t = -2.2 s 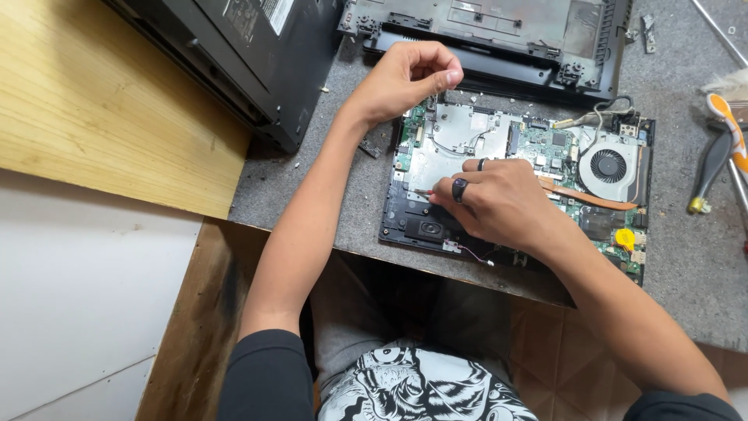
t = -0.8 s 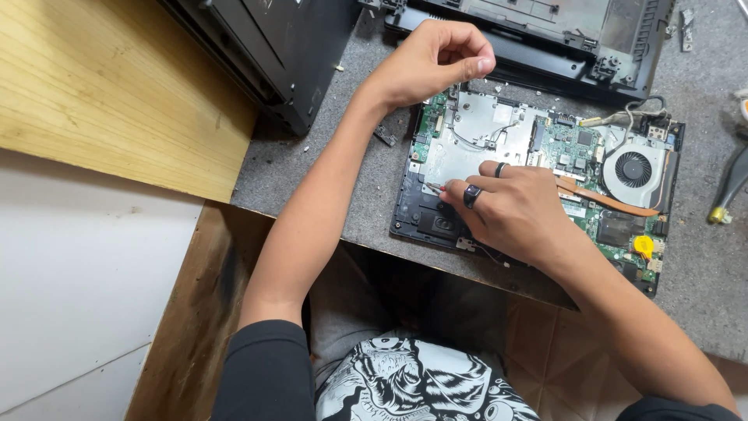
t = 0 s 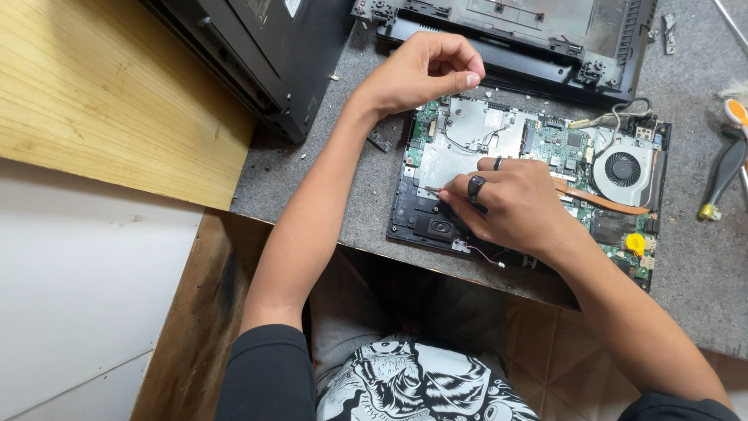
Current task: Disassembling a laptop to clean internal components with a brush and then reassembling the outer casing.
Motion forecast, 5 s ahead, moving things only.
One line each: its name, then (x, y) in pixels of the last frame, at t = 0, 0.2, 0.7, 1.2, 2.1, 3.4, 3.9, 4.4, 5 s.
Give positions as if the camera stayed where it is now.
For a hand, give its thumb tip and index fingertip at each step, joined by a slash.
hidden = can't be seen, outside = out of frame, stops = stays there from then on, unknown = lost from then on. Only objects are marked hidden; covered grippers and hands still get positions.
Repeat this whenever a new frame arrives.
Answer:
small red screwdriver: (442, 193) (438, 192) (445, 184) (530, 129) (464, 163) (443, 187) (443, 186) (445, 177) (445, 181)
left hand: (482, 82)/(479, 80) (483, 81)/(480, 81) (482, 81)/(479, 78) (493, 93)/(493, 94) (485, 68)/(486, 69) (478, 76)/(481, 74) stops
right hand: (446, 188)/(470, 199) (443, 189)/(464, 201) (447, 184)/(457, 186) (515, 115)/(514, 119) (459, 168)/(460, 163) (442, 187)/(469, 199) (441, 185)/(475, 205) (442, 175)/(474, 203) (442, 181)/(474, 205)

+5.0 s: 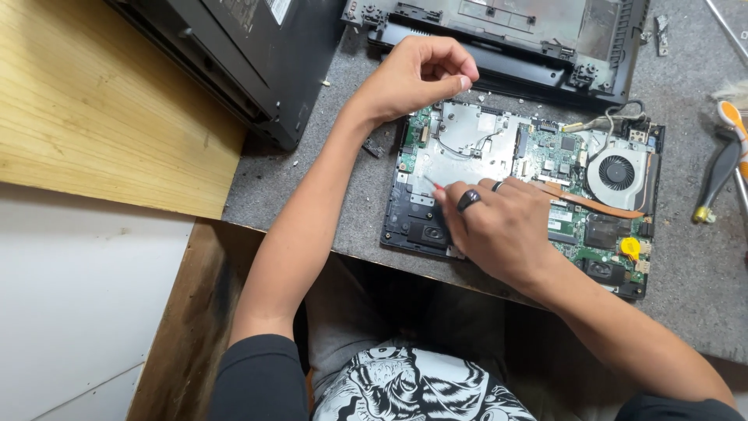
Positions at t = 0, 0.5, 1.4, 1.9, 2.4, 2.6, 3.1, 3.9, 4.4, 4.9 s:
small red screwdriver: (439, 188) (445, 178) (468, 155) (504, 149) (519, 140) (526, 130) (523, 127) (525, 127) (530, 120) (541, 112)
left hand: (473, 83)/(474, 82) (472, 83)/(474, 83) (468, 88)/(473, 87) (399, 162)/(405, 171) (405, 159)/(411, 164) (429, 126)/(431, 124) (377, 103)/(375, 102) (381, 102)/(370, 107) (370, 98)/(380, 95) (375, 94)/(379, 95)
right hand: (436, 189)/(469, 213) (441, 176)/(471, 197) (463, 151)/(480, 160) (492, 138)/(499, 147) (510, 126)/(515, 137) (520, 114)/(522, 126) (514, 119)/(518, 129) (513, 118)/(512, 126) (523, 111)/(518, 119) (534, 98)/(528, 110)

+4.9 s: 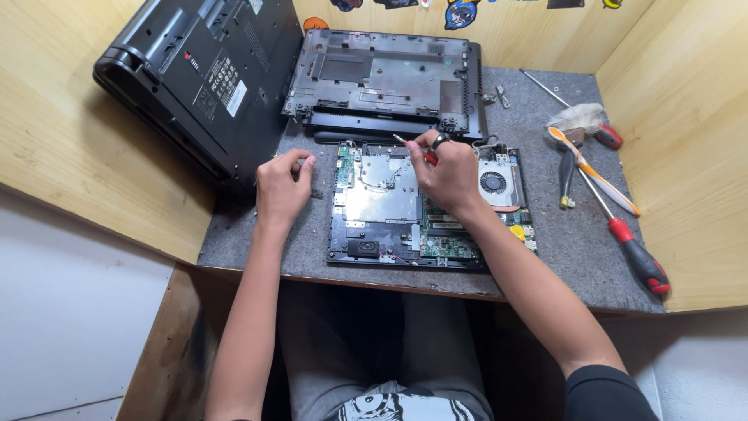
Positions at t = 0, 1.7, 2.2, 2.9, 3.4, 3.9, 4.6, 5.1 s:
small red screwdriver: (421, 152) (431, 158) (431, 158) (435, 152) (442, 150) (498, 142) (525, 146) (510, 166)
right hand: (412, 144)/(413, 153) (422, 147)/(421, 154) (421, 147)/(421, 154) (421, 145)/(426, 154) (434, 145)/(431, 147) (499, 143)/(495, 138) (538, 142)/(535, 154) (519, 162)/(519, 169)

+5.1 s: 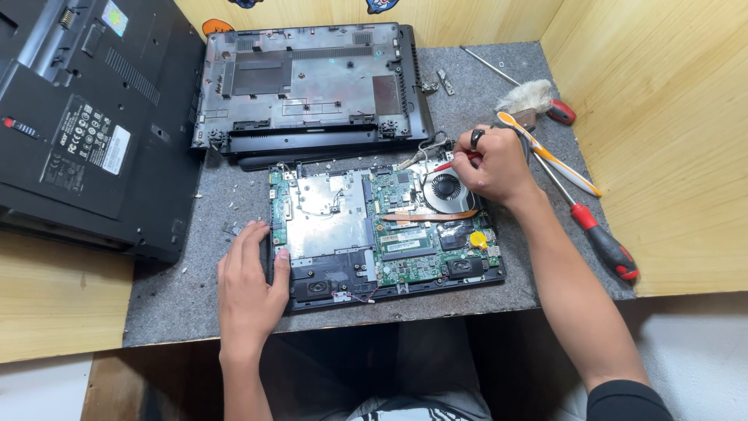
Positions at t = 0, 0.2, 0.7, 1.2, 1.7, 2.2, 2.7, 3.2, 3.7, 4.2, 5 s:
small red screwdriver: (451, 164) (447, 168) (447, 173) (442, 178) (445, 177) (441, 179) (438, 178) (439, 178) (438, 177) (435, 177) (442, 173)
right hand: (460, 158)/(461, 165) (458, 159)/(458, 164) (458, 160)/(461, 166) (451, 163)/(462, 172) (453, 165)/(464, 179) (447, 168)/(458, 176) (444, 175)/(457, 179) (444, 172)/(460, 178) (438, 174)/(459, 177) (435, 176)/(456, 176) (443, 170)/(453, 174)

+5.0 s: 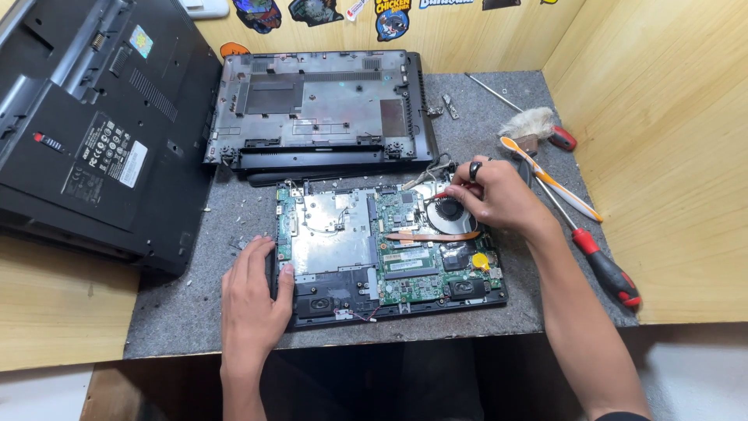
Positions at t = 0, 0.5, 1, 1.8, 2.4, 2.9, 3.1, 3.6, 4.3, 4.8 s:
small red screwdriver: (446, 194) (449, 191) (463, 159) (464, 139) (522, 120) (528, 170) stops
black-handled dusting brush: (525, 150) (525, 150) (525, 150) (525, 150) (525, 150) (525, 150) (525, 150) (522, 155) (520, 111) (318, 251)
orange and white toothbrush: (546, 177) (546, 177) (546, 177) (546, 177) (546, 177) (546, 177) (546, 177) (526, 148) (506, 158) (506, 158)
left hand: (286, 268)/(273, 242) (286, 267)/(273, 243) (288, 266)/(276, 245) (351, 283)/(308, 235) (400, 308)/(367, 252) (277, 289)/(257, 259) (274, 293)/(258, 266) stops
right hand: (448, 191)/(458, 195) (443, 194)/(452, 192) (461, 159)/(462, 155) (479, 140)/(464, 133) (540, 128)/(526, 113) (579, 157)/(580, 137) (565, 179)/(580, 187) (531, 167)/(541, 170) (568, 133)/(574, 120) (373, 230)/(372, 223)

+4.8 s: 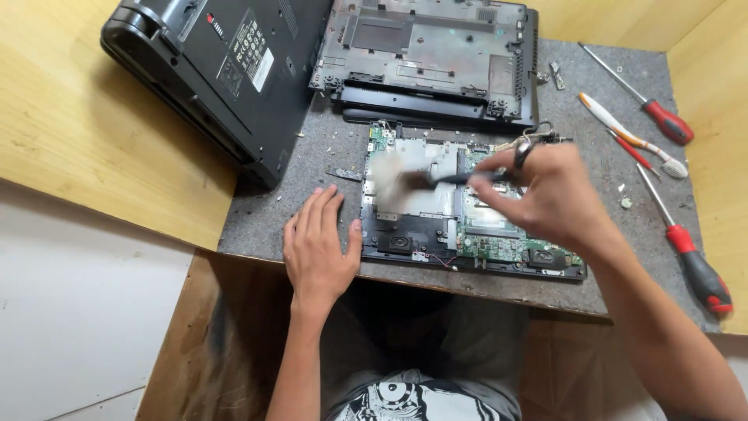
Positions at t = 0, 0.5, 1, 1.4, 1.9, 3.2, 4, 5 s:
black-handled dusting brush: (444, 180) (471, 188) (489, 186) (612, 93) (652, 94) (639, 97) (647, 98) (647, 98)
laptop bottom cover: (423, 51) (423, 51) (423, 51) (423, 51) (423, 51) (445, 35) (517, 148) (484, 226)
left hand: (357, 223)/(343, 199) (355, 222)/(343, 199) (355, 222)/(343, 198) (355, 223)/(344, 198) (374, 213)/(359, 183) (340, 63)/(344, 45) (418, 95)/(419, 81) (490, 133)/(485, 134)
right hand: (472, 181)/(471, 174) (516, 194)/(515, 185) (521, 192)/(521, 184) (630, 111)/(639, 109) (666, 128)/(667, 102) (642, 118)/(654, 100) (650, 116)/(641, 104) (618, 184)/(605, 168)

